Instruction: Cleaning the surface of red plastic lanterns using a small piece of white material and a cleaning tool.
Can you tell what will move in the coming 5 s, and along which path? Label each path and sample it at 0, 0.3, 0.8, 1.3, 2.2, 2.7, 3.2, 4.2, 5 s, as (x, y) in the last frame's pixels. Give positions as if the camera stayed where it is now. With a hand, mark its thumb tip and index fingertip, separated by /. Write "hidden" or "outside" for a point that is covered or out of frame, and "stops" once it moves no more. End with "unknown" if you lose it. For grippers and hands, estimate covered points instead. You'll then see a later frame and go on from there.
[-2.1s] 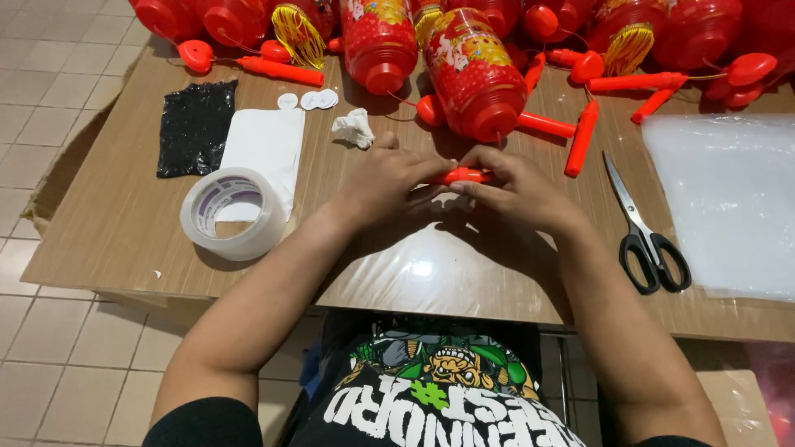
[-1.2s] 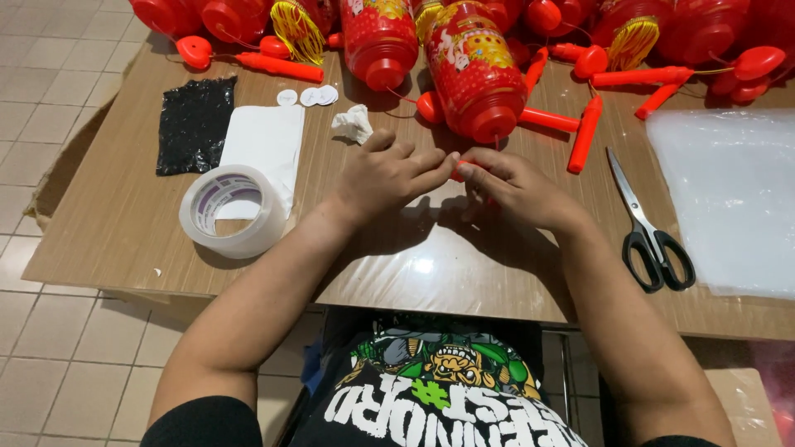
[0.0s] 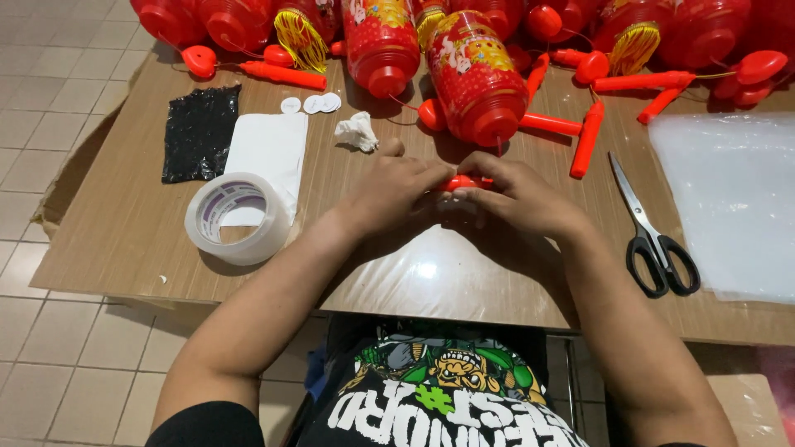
red plastic handle tube: (450, 185) (441, 183) (440, 185) (445, 168) (449, 167) (455, 174) stops
red handle cap on wire: (475, 183) (473, 178) (473, 179) (478, 145) (486, 149) (489, 159) stops
red heart-shaped plastic piece on wire: hidden hidden hidden (503, 172) (505, 174) (491, 189) stops
left hand: (458, 197)/(451, 177) (455, 196)/(456, 172) (454, 193)/(457, 177) (438, 171)/(463, 166) (445, 171)/(461, 167) (452, 179)/(468, 170) stops
right hand: (461, 195)/(456, 182) (459, 184)/(457, 187) (463, 172)/(461, 177) (529, 109)/(532, 106) (514, 121)/(505, 120) (473, 166)/(472, 158) stops

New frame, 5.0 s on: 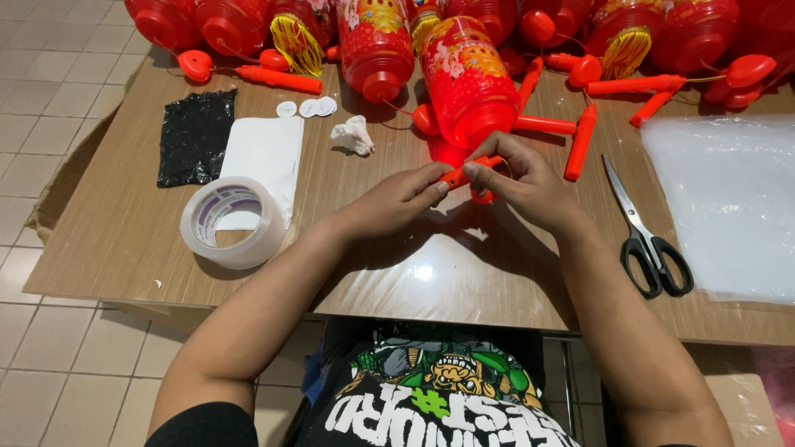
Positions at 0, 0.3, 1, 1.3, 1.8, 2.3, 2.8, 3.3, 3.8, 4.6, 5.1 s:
red plastic handle tube: (450, 180) (449, 180) (446, 180) (447, 180) (432, 185) (420, 202) (425, 189) (417, 187) stops
red handle cap on wire: (484, 163) (484, 163) (479, 169) (479, 169) (473, 174) (462, 192) (456, 186) (456, 187) (457, 193) (457, 192) (458, 186)
red heart-shaped plastic piece on wire: (483, 194) (483, 194) (478, 196) (475, 196) (468, 199) (458, 217) (464, 207) (469, 198) (473, 196) (480, 194) (480, 189)
left hand: (446, 179)/(464, 177) (445, 180)/(463, 177) (458, 176)/(447, 193) (452, 181)/(446, 192) (437, 199)/(433, 183) (448, 230)/(427, 227) (419, 202)/(416, 192) (418, 202)/(418, 193) (421, 217)/(421, 210) (423, 215)/(426, 206) (431, 212)/(436, 201)
right hand: (467, 167)/(467, 164) (466, 167)/(466, 164) (456, 171)/(459, 169) (460, 170)/(460, 167) (450, 175)/(459, 195) (444, 201)/(453, 206) (445, 193)/(439, 191) (436, 208)/(439, 174) (439, 209)/(436, 187) (442, 211)/(444, 186) (449, 202)/(444, 180)

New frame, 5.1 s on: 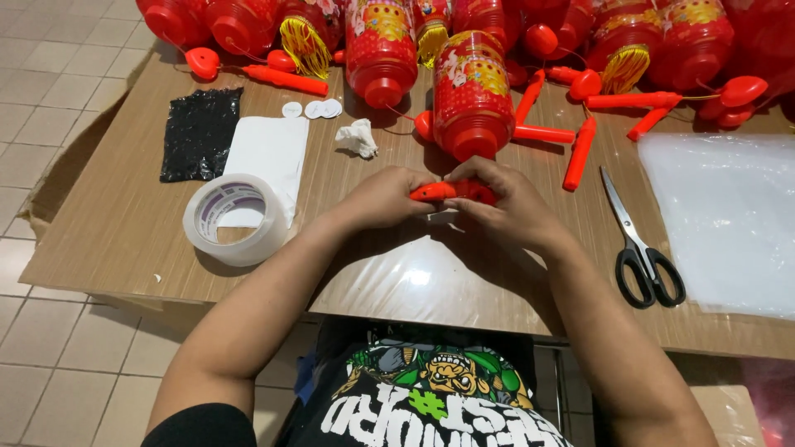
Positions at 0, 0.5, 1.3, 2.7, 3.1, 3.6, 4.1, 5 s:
red plastic handle tube: (421, 194) (418, 196) (407, 171) (478, 156) (494, 146) (464, 158) (459, 159) (458, 153)
red handle cap on wire: (461, 190) (456, 194) (483, 179) (460, 261) stops
red heart-shaped plastic piece on wire: (482, 194) (482, 200) (505, 184) (494, 196) stops
left hand: (433, 215)/(439, 204) (433, 217)/(426, 211) (427, 188)/(427, 176) (397, 126)/(464, 163) (391, 122)/(461, 160) (401, 141)/(464, 170) (413, 140)/(462, 172) (424, 145)/(457, 174)
right hand: (452, 206)/(448, 184) (446, 218)/(443, 176) (475, 195)/(471, 173) (495, 166)/(477, 148) (510, 150)/(495, 133) (471, 154)/(455, 154) (458, 166)/(440, 164) (467, 157)/(444, 160)

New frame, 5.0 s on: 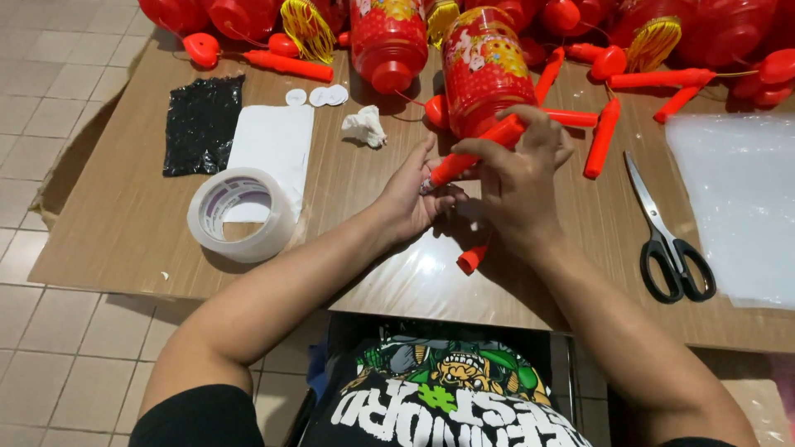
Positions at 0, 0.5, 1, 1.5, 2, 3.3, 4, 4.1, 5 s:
red plastic handle tube: (475, 150) (494, 137) (444, 194) (467, 174) (467, 174) (467, 174) (467, 174) (467, 174) (453, 179)
blue and white AA battery: hidden (407, 141) (428, 173) (441, 185) (560, 119) (679, 91) (675, 135) stops
blue and white AA battery: (427, 185) (409, 125) (436, 162) (463, 163) (492, 165) (460, 181) (459, 180) (465, 168) (657, 89)
left hand: (434, 134)/(469, 163) (393, 102)/(413, 126) (438, 128)/(435, 159) (460, 180)/(450, 158) (466, 215)/(469, 157) (453, 189)/(469, 176) (458, 186)/(458, 175) (464, 174)/(466, 163) (451, 190)/(454, 173)
right hand: (481, 147)/(455, 151) (489, 161)/(493, 123) (437, 208)/(446, 159) (441, 210)/(426, 201) (530, 139)/(525, 126) (657, 90)/(649, 102) (687, 85)/(725, 68) (646, 80)/(658, 71) (665, 78)/(684, 80)

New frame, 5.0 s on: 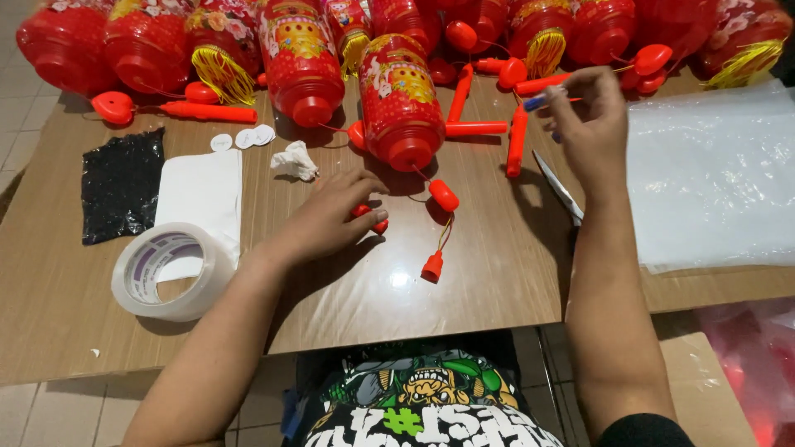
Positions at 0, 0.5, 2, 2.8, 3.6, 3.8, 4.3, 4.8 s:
red plastic handle tube: (360, 214) (351, 217) (253, 175) (292, 175) (325, 169) (323, 170) (327, 190) (320, 191)
red handle cap on wire: (432, 267) (432, 267) (386, 201) (399, 189) (416, 168) (415, 167) (412, 178) (412, 181)
red heart-shaped plastic piece on wire: (443, 196) (443, 196) hidden (418, 213) (441, 203) (439, 202) (431, 206) (426, 207)
blue and white AA battery: (544, 99) (562, 127) stops
left hand: (385, 215)/(386, 197) (373, 236)/(375, 210) (313, 140)/(309, 115) (332, 149)/(313, 108) (311, 133)/(326, 122) (311, 131)/(324, 123) (329, 141)/(328, 159) (338, 152)/(316, 121)
right hand: (550, 88)/(565, 88) (570, 120)/(583, 122) (386, 221)/(371, 203) (392, 207)/(391, 187) (410, 187)/(410, 157) (408, 187)/(409, 157) (400, 196)/(399, 170) (402, 193)/(393, 176)

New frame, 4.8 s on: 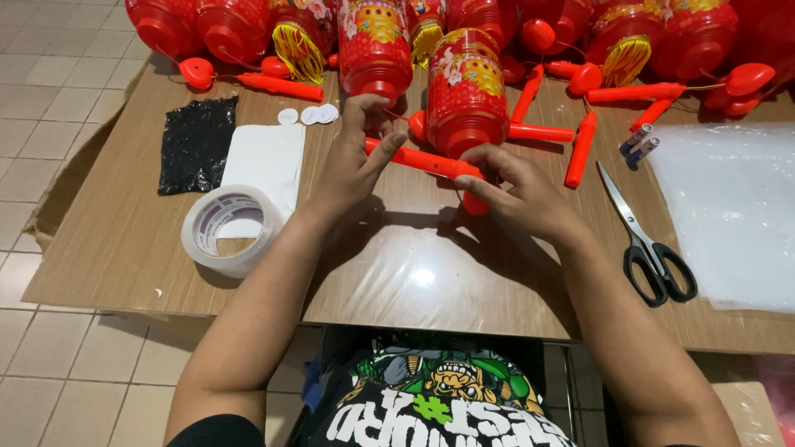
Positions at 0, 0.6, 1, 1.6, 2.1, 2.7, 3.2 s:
red plastic handle tube: (412, 158) (416, 155) (421, 139) (428, 140) stops
red handle cap on wire: (468, 174) (475, 168) (485, 153) (493, 149) stops
red heart-shaped plastic piece on wire: (477, 202) (487, 200) (498, 190) (499, 187) stops
left hand: (404, 134)/(387, 102) (392, 128)/(385, 119) (396, 130)/(386, 102) (400, 143)/(406, 125) (399, 136)/(405, 122) (405, 143)/(402, 120) (409, 148)/(407, 128)
right hand: (461, 183)/(454, 165) (467, 180)/(467, 161) (477, 170)/(483, 141) (482, 164)/(485, 140) (482, 165)/(488, 139) (484, 162)/(490, 135) (485, 168)/(493, 138)

